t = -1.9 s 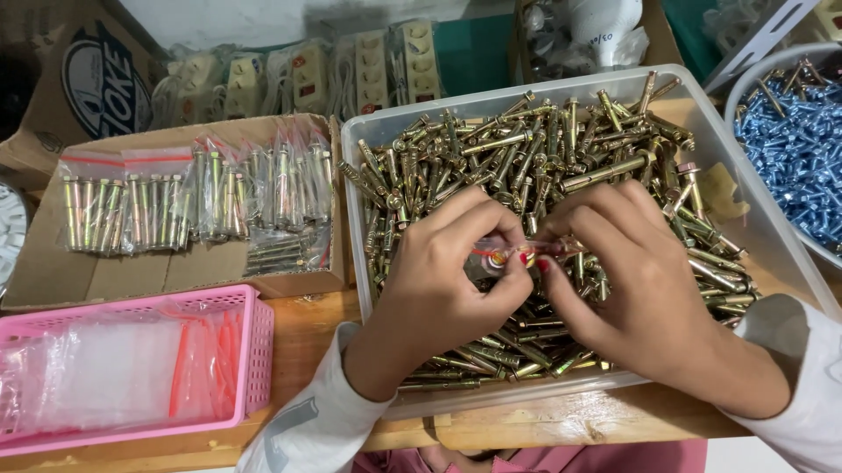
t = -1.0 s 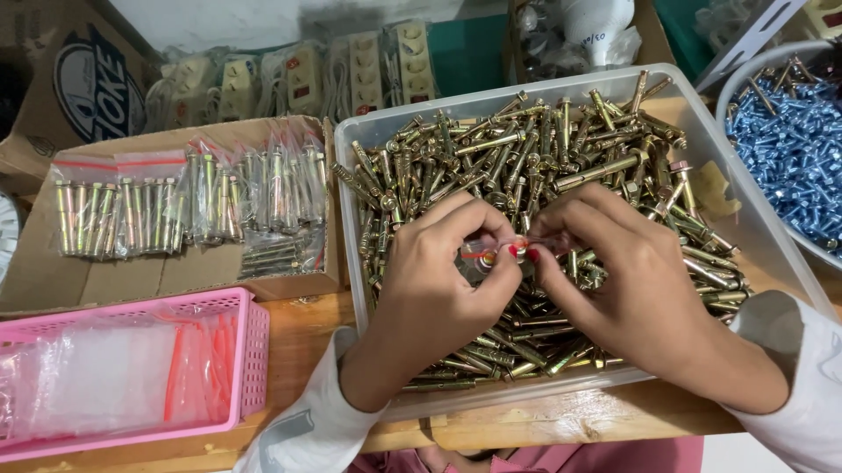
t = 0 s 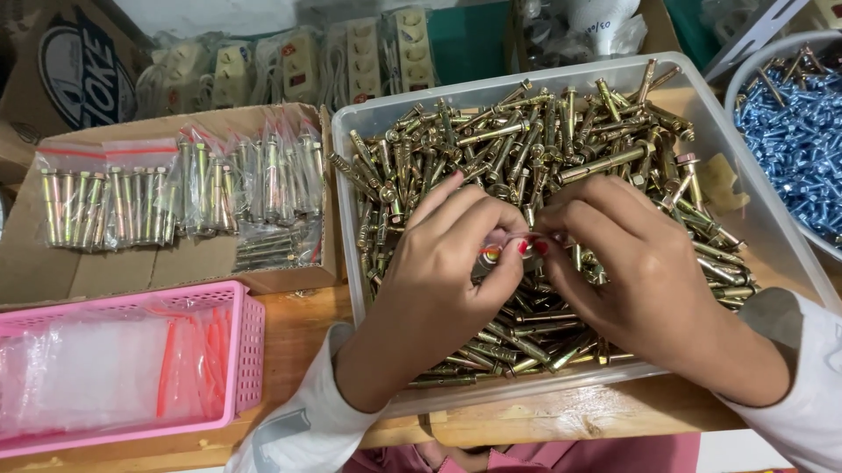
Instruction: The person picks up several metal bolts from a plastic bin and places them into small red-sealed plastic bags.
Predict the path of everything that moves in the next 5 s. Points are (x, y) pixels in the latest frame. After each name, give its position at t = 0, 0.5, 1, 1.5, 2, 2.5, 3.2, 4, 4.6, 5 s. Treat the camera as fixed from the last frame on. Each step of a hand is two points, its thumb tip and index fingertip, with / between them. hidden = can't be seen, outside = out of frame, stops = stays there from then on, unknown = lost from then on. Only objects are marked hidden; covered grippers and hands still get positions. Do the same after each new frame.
red-sealed bag filled with bolts: (513, 250) (515, 249) (530, 243) (524, 247) (530, 245) (519, 251) (514, 251) (519, 269) (458, 240) (277, 189)
left hand: (512, 247)/(516, 239) (507, 244)/(516, 236) (512, 237)/(518, 236) (506, 246)/(519, 238) (513, 241)/(522, 237) (522, 249)/(523, 240) (516, 256)/(514, 241) (512, 267)/(511, 269) (297, 280)/(290, 226) (156, 263)/(200, 194)
right hand: (552, 254)/(543, 228) (548, 250)/(539, 227) (553, 250)/(544, 229) (550, 248)/(539, 222) (553, 258)/(542, 226) (555, 258)/(547, 232) (550, 262)/(542, 234) (582, 284)/(553, 261) (525, 209)/(497, 213) (351, 141)/(335, 127)

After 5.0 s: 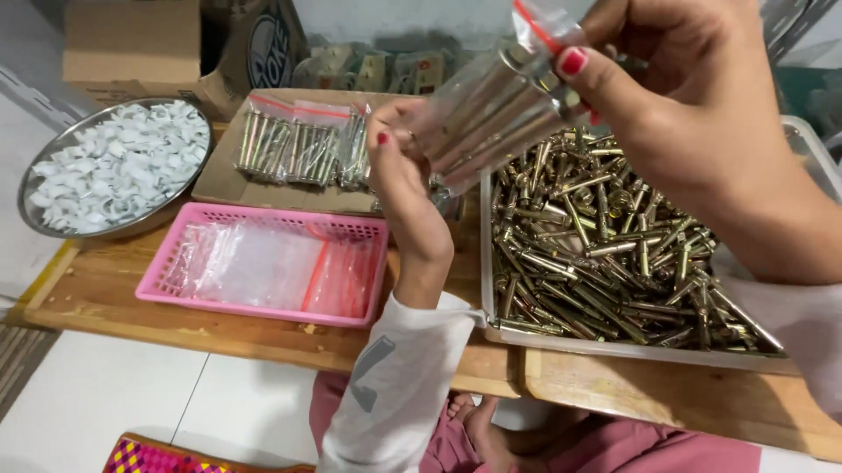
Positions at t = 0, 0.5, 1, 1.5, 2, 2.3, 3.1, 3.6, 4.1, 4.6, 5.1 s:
red-sealed bag filled with bolts: (492, 105) (575, 109) (493, 112) (399, 184) (411, 192) (410, 188) (414, 192) (397, 197) stops
clear zip bag with red seal: hidden hidden hidden hidden hidden hidden hidden hidden (271, 263) (257, 265) (358, 268)
left hand: (392, 142)/(423, 105) (360, 43)/outside (426, 121)/(466, 106) (376, 187)/(366, 193) (395, 194)/(377, 187) (393, 196)/(377, 188) (397, 175)/(376, 184) (327, 198)/(323, 191) (248, 268)/(253, 251) (282, 272)/(275, 249) (356, 269)/(365, 250)
right hand: (573, 70)/(568, 55) (644, 74)/(660, 66) (558, 72)/(567, 76) (442, 174)/(446, 175) (458, 186)/(460, 181) (458, 185)/(457, 173) (458, 192)/(462, 185) (396, 196)/(389, 185) (313, 288)/(310, 291) (272, 250)/(232, 239) (402, 255)/(393, 247)

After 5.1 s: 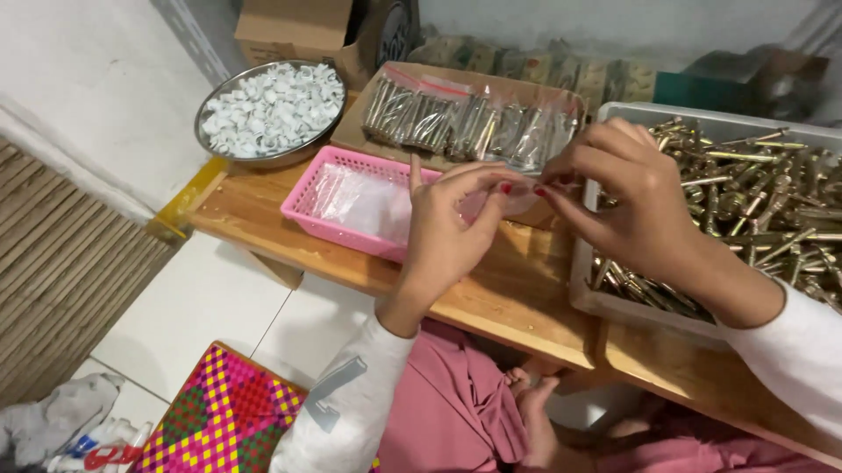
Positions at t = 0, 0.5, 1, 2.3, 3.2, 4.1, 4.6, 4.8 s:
clear zip bag with red seal: (507, 197) (696, 180) (777, 179) (790, 197) (816, 163) (740, 225) (761, 215) (799, 173)
left hand: (501, 200)/(515, 184) (687, 191)/(711, 164) (807, 193)/(791, 178) (770, 237)/(787, 201) (813, 191)/(838, 139) (744, 244)/(793, 217) (778, 279)/(819, 204) (830, 219)/outside
right hand: (549, 193)/(549, 180) (762, 174)/(771, 154) (829, 196)/outside outside (830, 223)/(839, 196) (752, 277)/(744, 238) outside outside

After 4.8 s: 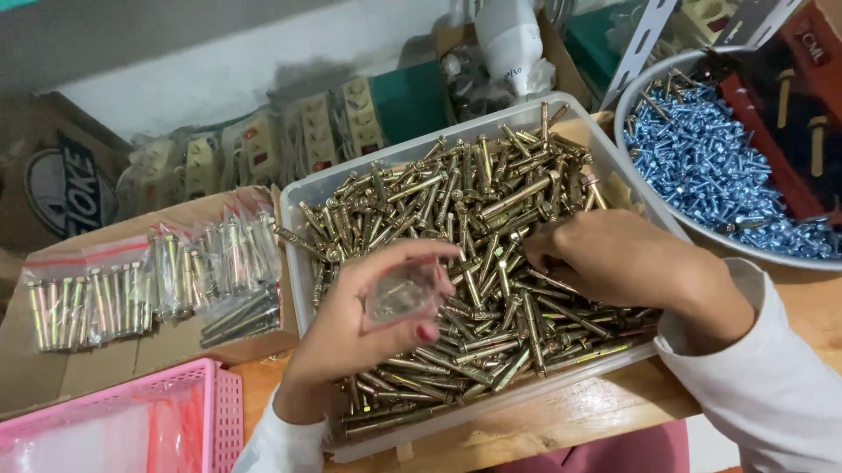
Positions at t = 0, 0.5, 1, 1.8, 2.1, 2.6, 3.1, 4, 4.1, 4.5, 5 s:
clear zip bag with red seal: (403, 294) (408, 308) (359, 275) (373, 280) (377, 297) (413, 304) (414, 296) (369, 271) stops
brass-colored anchor bolt: hidden hidden hidden hidden (489, 230) (504, 241) (507, 234) hidden hidden hidden hidden
left hand: (444, 337)/(457, 253) (437, 346)/(464, 283) (393, 268)/(400, 208) (412, 280)/(419, 223) (410, 287)/(430, 237) (447, 327)/(471, 278) (453, 305)/(482, 258) (405, 250)/(408, 202) stops
right hand: (559, 267)/(551, 272) (568, 223)/(553, 201) (531, 298)/(478, 276) (512, 312)/(489, 287) (516, 241)/(497, 224) (528, 227)/(500, 204) (534, 232)/(556, 206) (478, 217)/(450, 187) (491, 218)/(456, 198) (505, 218)/(475, 206) (520, 218)/(507, 210)

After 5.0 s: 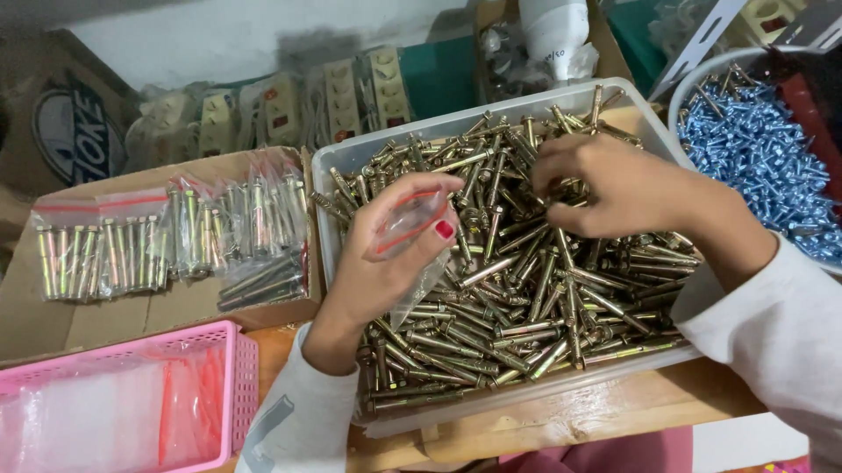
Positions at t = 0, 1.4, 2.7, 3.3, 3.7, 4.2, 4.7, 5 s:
clear zip bag with red seal: (413, 247) (407, 249) (435, 298) (441, 310) (449, 320) (472, 199) (363, 125) (364, 134)
brass-colored anchor bolt: hidden hidden (455, 271) (461, 263) (464, 258) (468, 252) (385, 184) (383, 191)
left hand: (456, 233)/(460, 185) (450, 233)/(454, 185) (477, 309)/(493, 275) (457, 277)/(504, 255) (436, 261)/(489, 255) (432, 212)/(473, 224) (315, 163)/(374, 118) (312, 166)/(382, 124)
right hand: (565, 208)/(549, 199) (525, 185)/(486, 151) (497, 280)/(483, 266) (500, 320)/(489, 308) (484, 299)/(499, 301) (527, 230)/(516, 238) (510, 306)/(458, 274) (527, 336)/(471, 310)

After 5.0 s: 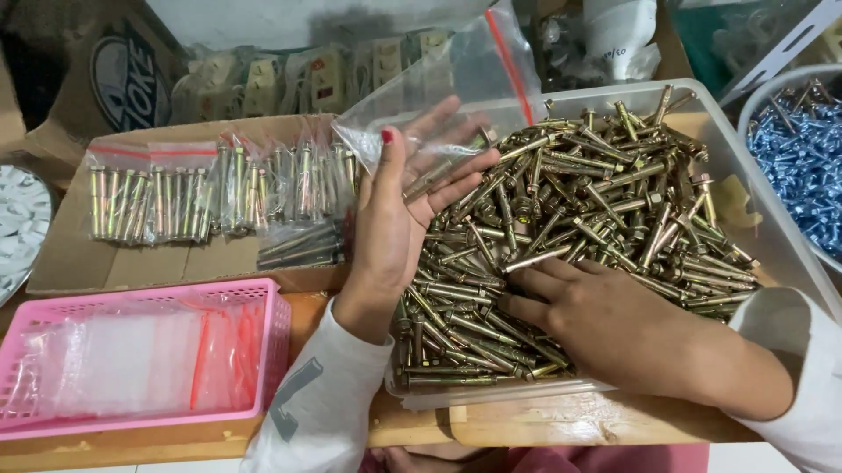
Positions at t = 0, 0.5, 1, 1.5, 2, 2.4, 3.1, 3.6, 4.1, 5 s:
clear zip bag with red seal: (439, 108) (440, 111) (441, 110) (442, 107) (474, 146) (450, 124) (459, 122) (465, 120) (464, 114) (455, 131)
brass-colored anchor bolt: (447, 167) (447, 169) (443, 172) (444, 172) (460, 197) (442, 186) (451, 187) (461, 184) (462, 177) (448, 192)
brass-colored anchor bolt: hidden hidden (512, 300) (529, 292) (582, 217) hidden hidden hidden hidden hidden
left hand: (388, 132)/(453, 102) (387, 137)/(443, 99) (380, 136)/(444, 100) (377, 133)/(449, 96) (399, 146)/(484, 134) (377, 139)/(459, 118) (383, 143)/(468, 116) (381, 146)/(465, 117) (368, 153)/(451, 124) (382, 146)/(462, 122)
right hand: (558, 331)/(504, 299) (544, 335)/(514, 314) (557, 299)/(518, 276) (575, 294)/(531, 266) (627, 211)/(614, 180) (559, 270)/(540, 238) (482, 342)/(460, 319) (503, 323)/(482, 312) (530, 309)/(507, 308) (663, 125)/(614, 106)

